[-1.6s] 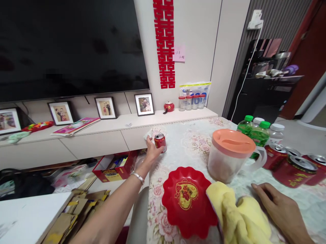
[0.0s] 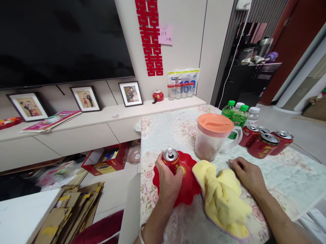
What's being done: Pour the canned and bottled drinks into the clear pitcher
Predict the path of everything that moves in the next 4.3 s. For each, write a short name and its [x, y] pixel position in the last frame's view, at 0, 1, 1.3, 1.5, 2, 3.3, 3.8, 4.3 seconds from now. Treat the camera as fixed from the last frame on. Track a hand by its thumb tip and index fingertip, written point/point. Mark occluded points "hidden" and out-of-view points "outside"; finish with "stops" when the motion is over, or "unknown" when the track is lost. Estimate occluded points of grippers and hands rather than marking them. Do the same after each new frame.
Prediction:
red drink can: [171, 161] [174, 163] [175, 163] [175, 163] [179, 164] [175, 162] stops
clear pitcher with orange lid: [212, 138] [212, 138] [212, 138] [212, 138] [212, 138] hidden [210, 151] [204, 149]
yellow cloth: [223, 196] [222, 207] [224, 202] stops
left hand: [177, 167]/[164, 152] [179, 167]/[167, 155] [180, 167]/[168, 157] [179, 167]/[168, 156] [182, 169]/[173, 155] [178, 168]/[168, 155] stops
right hand: [230, 160]/[233, 167] [215, 182]/[210, 179] [236, 157]/[234, 156] [238, 146]/[238, 139] [236, 131]/[235, 136] unknown

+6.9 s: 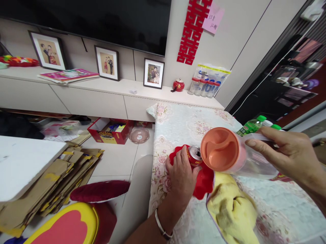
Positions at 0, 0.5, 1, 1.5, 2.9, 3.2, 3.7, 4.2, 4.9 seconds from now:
right hand: [246, 142]/[261, 150] [246, 143]/[257, 147] [245, 143]/[260, 148] [244, 143]/[258, 147] stops

